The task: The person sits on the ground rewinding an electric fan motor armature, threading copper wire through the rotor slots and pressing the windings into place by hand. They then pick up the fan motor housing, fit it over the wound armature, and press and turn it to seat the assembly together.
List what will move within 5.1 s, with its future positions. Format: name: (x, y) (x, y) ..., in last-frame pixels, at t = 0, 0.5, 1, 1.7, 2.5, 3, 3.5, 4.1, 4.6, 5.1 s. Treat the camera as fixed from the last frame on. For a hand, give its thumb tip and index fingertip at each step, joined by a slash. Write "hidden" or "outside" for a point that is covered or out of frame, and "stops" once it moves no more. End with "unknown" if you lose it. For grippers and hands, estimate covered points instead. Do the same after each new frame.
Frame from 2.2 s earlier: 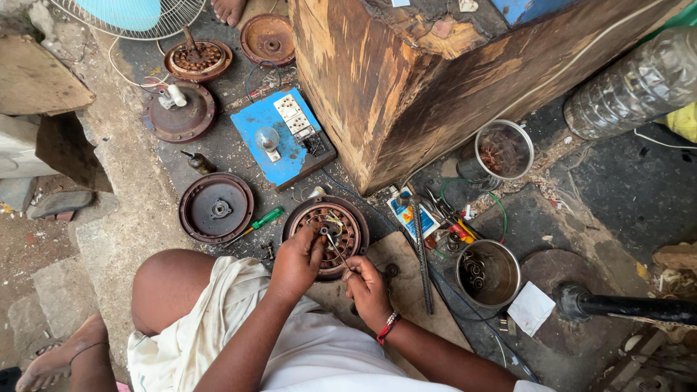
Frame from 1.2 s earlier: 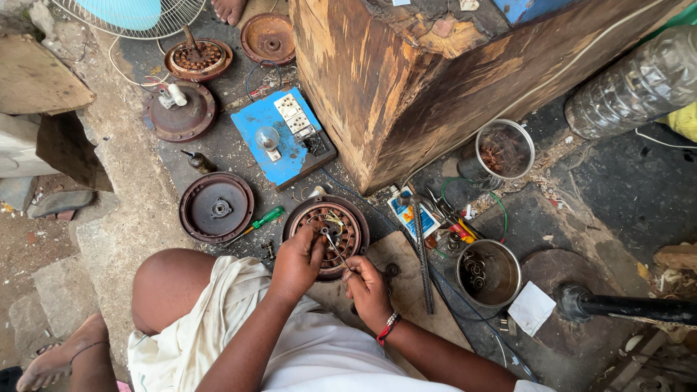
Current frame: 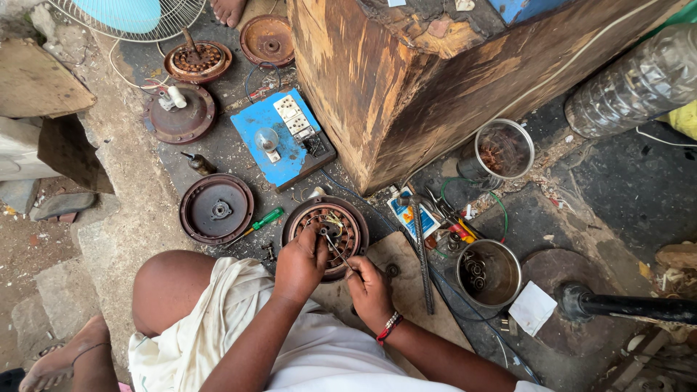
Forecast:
thin screwdriver with blue handle: (343, 259) (342, 259) (341, 255) (359, 257) (361, 256) (365, 259) (373, 258) (363, 260) stops
left hand: (322, 240)/(318, 225) (322, 241)/(317, 226) (322, 242)/(320, 230) (338, 245)/(335, 234) (334, 248)/(327, 239) (337, 249)/(330, 235) (349, 245)/(341, 234) (339, 251)/(331, 240) stops
right hand: (351, 272)/(349, 263) (347, 271)/(345, 262) (349, 268)/(343, 263) (369, 267)/(362, 262) (372, 268)/(365, 265) (376, 267)/(367, 266) (380, 267)/(372, 267) (372, 270)/(363, 269) stops

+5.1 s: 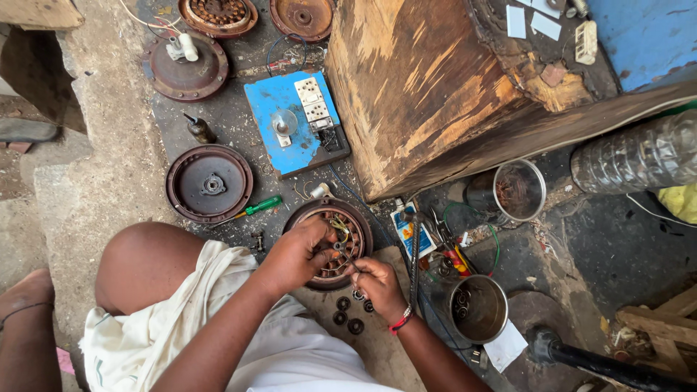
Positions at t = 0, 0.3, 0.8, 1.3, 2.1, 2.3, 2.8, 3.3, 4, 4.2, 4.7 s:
thin screwdriver with blue handle: (353, 265) (352, 267) (351, 266) (373, 249) (362, 242) (359, 244) (356, 245) (354, 244) (370, 243) (377, 244) (391, 246)
left hand: (332, 256)/(328, 241) (330, 258)/(329, 242) (332, 257)/(329, 240) (337, 255)/(333, 241) (350, 256)/(346, 240) (349, 257)/(347, 240) (348, 256)/(346, 240) (350, 255)/(347, 237) (348, 254)/(346, 238) (347, 254)/(346, 239) (342, 257)/(340, 240)
right hand: (357, 277)/(350, 275) (355, 278)/(348, 276) (356, 279)/(349, 276) (391, 259)/(386, 252) (385, 249)/(390, 249) (385, 255)/(386, 250) (380, 262)/(379, 255) (376, 262)/(376, 255) (390, 249)/(391, 246) (394, 248)/(390, 245) (417, 252)/(412, 244)

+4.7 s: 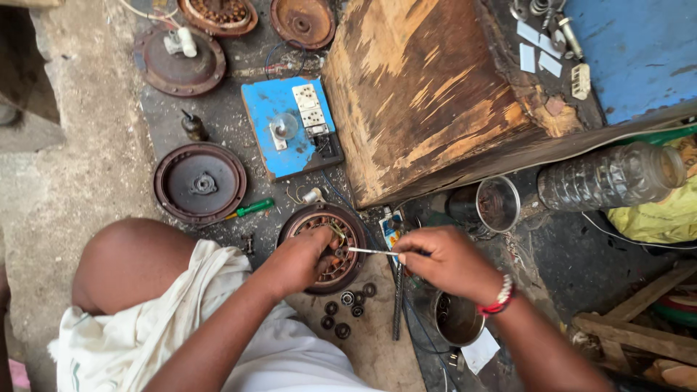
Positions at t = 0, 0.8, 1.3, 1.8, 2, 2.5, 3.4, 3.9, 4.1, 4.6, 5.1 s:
thin screwdriver with blue handle: (381, 253) (364, 262) (355, 259) (356, 253) (359, 251) (366, 247) (364, 245) (358, 246) (370, 239) (370, 237) (337, 244)
right hand: (407, 259)/(401, 252) (383, 273)/(381, 269) (373, 269)/(380, 269) (375, 255)/(378, 254) (378, 251)/(373, 248) (388, 247)/(383, 242) (379, 246)/(375, 241) (376, 245)/(371, 244) (390, 241)/(384, 236) (389, 242)/(385, 238) (338, 259)/(334, 245)

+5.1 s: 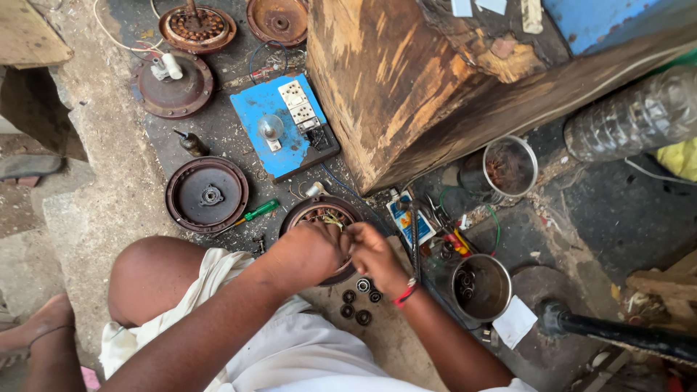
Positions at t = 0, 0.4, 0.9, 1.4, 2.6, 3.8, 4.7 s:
thin screwdriver with blue handle: (347, 233) (329, 241) (340, 232) (327, 237) (326, 236) (324, 234) (327, 229)
left hand: (332, 252)/(332, 242) (319, 249)/(315, 241) (307, 259)/(324, 243) (309, 260)/(319, 248) (318, 254)/(327, 243) (318, 251)/(319, 242) (320, 244)/(321, 237)
right hand: (351, 248)/(345, 234) (326, 251)/(319, 236) (338, 245)/(332, 234) (328, 241)/(327, 232) (329, 239)/(327, 231) (327, 239)/(324, 231) (330, 236)/(328, 225)

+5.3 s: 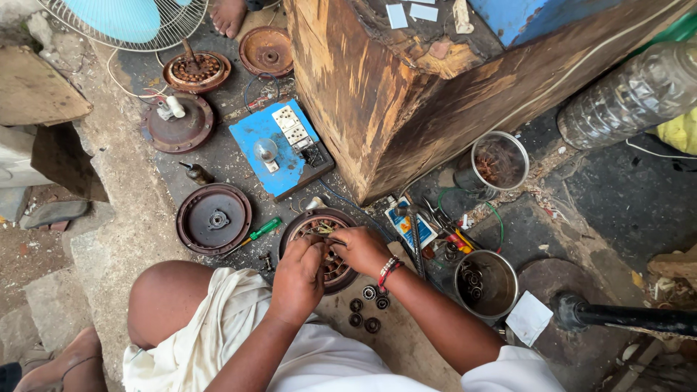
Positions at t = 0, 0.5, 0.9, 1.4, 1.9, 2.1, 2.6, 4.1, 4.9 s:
thin screwdriver with blue handle: (328, 240) (326, 241) (326, 239) (342, 235) (348, 231) (354, 236) (332, 238) (356, 235) (333, 245)
left hand: (320, 261)/(328, 243) (315, 264)/(321, 248) (317, 254)/(317, 250) (311, 246)/(311, 236) (342, 249)/(336, 235) (344, 249)/(338, 236) (346, 249)/(344, 239) (344, 253)/(340, 233) (341, 255)/(339, 238)
right hand: (332, 246)/(330, 240) (331, 248)/(329, 241) (331, 247)/(328, 240) (340, 249)/(329, 235) (348, 233)/(345, 232) (359, 229)/(355, 231) (339, 245)/(351, 234) (354, 246)/(354, 232) (340, 247)/(345, 239)

